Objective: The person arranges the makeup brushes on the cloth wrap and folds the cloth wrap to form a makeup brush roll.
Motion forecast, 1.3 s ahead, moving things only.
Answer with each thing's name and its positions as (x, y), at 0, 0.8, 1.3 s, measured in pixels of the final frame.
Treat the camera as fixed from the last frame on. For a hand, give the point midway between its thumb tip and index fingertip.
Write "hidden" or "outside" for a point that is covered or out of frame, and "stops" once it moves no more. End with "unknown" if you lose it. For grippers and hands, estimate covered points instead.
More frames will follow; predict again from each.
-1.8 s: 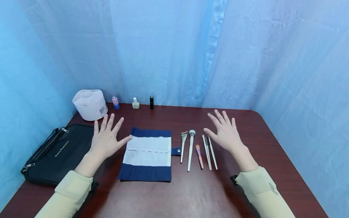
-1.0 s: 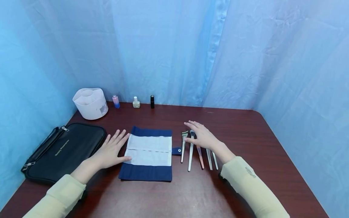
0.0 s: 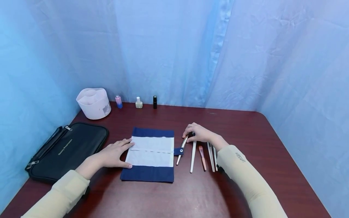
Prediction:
angled makeup brush with gold ferrule: (182, 148) (183, 138) (173, 129)
right hand: (187, 139) (191, 128) (178, 114)

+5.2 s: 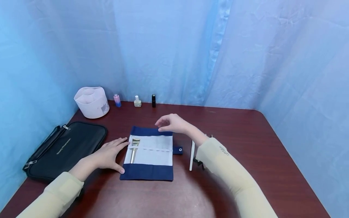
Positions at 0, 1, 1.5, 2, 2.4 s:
large white round-headed makeup brush: (193, 151) (193, 151) (195, 150) (190, 138) (180, 127)
right hand: (161, 127) (194, 136) (192, 134) (191, 121) (183, 109)

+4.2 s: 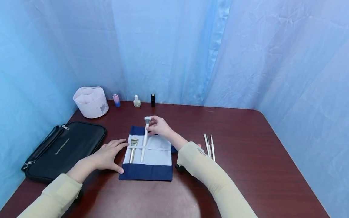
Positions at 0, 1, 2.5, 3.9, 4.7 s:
large white round-headed makeup brush: (145, 139) (144, 151) stops
small pink makeup brush: hidden hidden (202, 157) (189, 143) (162, 128)
right hand: (150, 124) (150, 132) (199, 150) (188, 136) (165, 121)

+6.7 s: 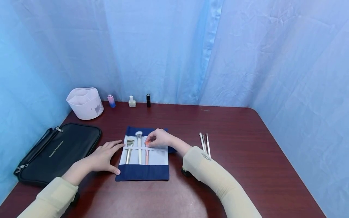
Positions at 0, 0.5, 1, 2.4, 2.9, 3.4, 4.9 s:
thin white makeup brush with pale tip: (203, 148) (203, 148) (203, 148) (203, 151) (202, 150) (202, 146) (161, 124)
right hand: (150, 144) (155, 136) (178, 129) (199, 141) (199, 139) (198, 135) (164, 110)

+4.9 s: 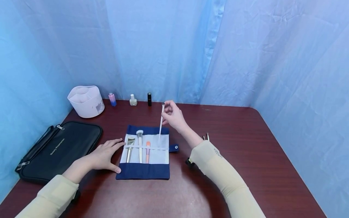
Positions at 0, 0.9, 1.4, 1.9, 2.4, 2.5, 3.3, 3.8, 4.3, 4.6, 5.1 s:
thin white makeup brush with pale tip: (161, 123) (155, 135) (154, 145) (154, 151) stops
thin white makeup brush with short dark tip: (204, 138) (204, 138) (204, 138) (204, 138) (206, 143) (206, 144) (208, 152) (208, 153) (207, 152) (206, 152) (199, 151)
right hand: (165, 109) (159, 121) (159, 132) (158, 139) (166, 129) (171, 127) (204, 139) (203, 143) (202, 141) (200, 143) (196, 140)

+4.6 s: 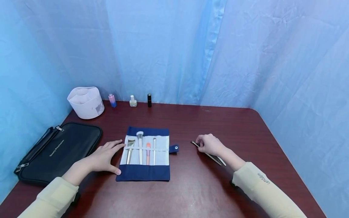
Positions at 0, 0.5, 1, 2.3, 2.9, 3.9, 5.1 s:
thin white makeup brush with short dark tip: (206, 153) (199, 152) (187, 135) (161, 132) (159, 149) (159, 155) (159, 155)
thin white makeup brush with pointed dark tip: (220, 159) (220, 159) (220, 159) (220, 159) (220, 159) hidden (214, 152)
right hand: (200, 145) (196, 141) (185, 123) (164, 120) (162, 136) (172, 128) (205, 140)

